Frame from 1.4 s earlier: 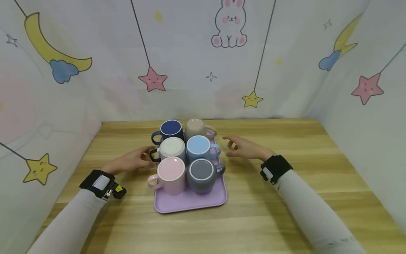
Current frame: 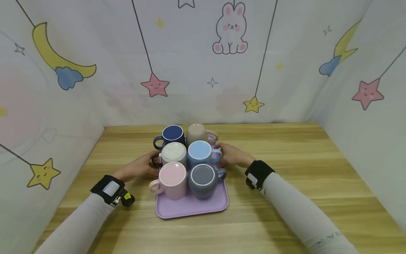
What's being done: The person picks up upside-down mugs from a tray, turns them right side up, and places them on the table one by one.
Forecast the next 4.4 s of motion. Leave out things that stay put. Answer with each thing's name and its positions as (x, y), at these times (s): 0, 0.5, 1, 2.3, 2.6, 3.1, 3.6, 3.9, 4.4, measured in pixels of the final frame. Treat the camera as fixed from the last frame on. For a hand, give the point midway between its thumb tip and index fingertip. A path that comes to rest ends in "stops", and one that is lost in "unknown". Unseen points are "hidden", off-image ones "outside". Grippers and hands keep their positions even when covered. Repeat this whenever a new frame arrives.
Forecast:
purple plastic tray: (190, 174) (192, 175) (202, 174) (211, 179) stops
beige mug: (197, 135) (198, 135) (209, 135) (219, 138) stops
light blue mug: (200, 155) (202, 155) (212, 155) (223, 159) stops
left hand: (160, 162) (163, 162) (172, 162) (180, 164) stops
right hand: (212, 158) (214, 158) (224, 159) (235, 163) (235, 163) (235, 163) (234, 162) (235, 162) (238, 135)

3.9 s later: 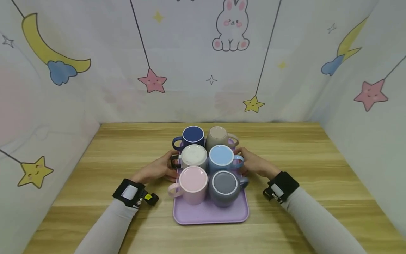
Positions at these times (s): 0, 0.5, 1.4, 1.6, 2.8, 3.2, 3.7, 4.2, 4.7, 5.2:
beige mug: (217, 138) (217, 138) (218, 138) (218, 138) (223, 131) (223, 126) (219, 121) (210, 120) (207, 121) (206, 117)
left hand: (177, 163) (177, 164) (177, 163) (177, 163) (178, 164) (177, 164) (178, 165) (175, 164) (168, 150) (183, 138)
right hand: (233, 163) (237, 135) (224, 138) (225, 140) (233, 130) (234, 127) (230, 127) (222, 129) (219, 129) (218, 127)

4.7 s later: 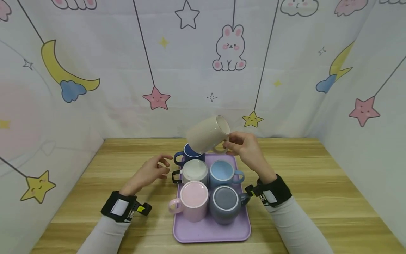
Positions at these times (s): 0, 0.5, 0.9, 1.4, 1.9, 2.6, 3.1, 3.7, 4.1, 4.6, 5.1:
beige mug: (207, 134) (207, 130) (201, 132) (202, 130) (210, 127) (213, 121) (204, 116) (186, 115) (174, 115) (162, 116) (151, 119)
left hand: (169, 163) (185, 151) (198, 151) (204, 150) (203, 148) (200, 142) (189, 135) (174, 135) (166, 135) (155, 135) (147, 137)
right hand: (220, 142) (218, 140) (213, 142) (212, 140) (215, 145) (215, 146) (227, 145) (233, 156) (233, 163) stops

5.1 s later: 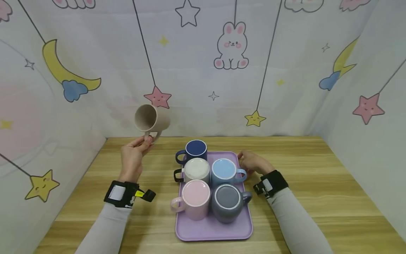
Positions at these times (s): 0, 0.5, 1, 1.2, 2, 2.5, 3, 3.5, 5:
beige mug: (152, 119) (149, 125) (147, 130) stops
left hand: (149, 136) (146, 139) (143, 142) (142, 143) (143, 142) (142, 140) (143, 140) (142, 144) (178, 167)

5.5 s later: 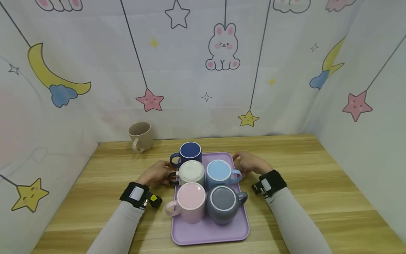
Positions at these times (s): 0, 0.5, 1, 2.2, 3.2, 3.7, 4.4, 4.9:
light blue mug: (218, 174) (218, 174) (218, 174) (219, 172) (215, 149) (210, 145) (205, 138) (206, 132)
left hand: (172, 171) (173, 172) (172, 172) (171, 172) (171, 171) (171, 171) (173, 149) (198, 150)
right hand: (230, 165) (235, 160) (230, 171) (228, 172) (226, 151) (221, 150) (215, 148) (214, 144)

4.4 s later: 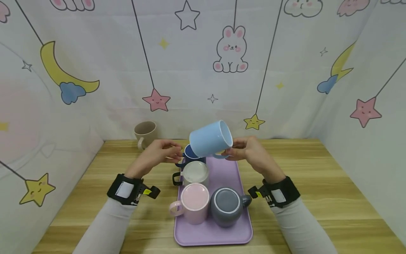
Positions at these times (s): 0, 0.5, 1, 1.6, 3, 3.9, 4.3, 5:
light blue mug: (211, 139) (212, 133) (212, 132) (213, 133) (189, 125) (182, 122) (177, 122) (175, 128)
left hand: (178, 149) (203, 151) (207, 147) (205, 148) (180, 139) (175, 137) (171, 138) (170, 142)
right hand: (221, 150) (219, 145) (218, 145) (218, 149) (231, 163) (233, 171) stops

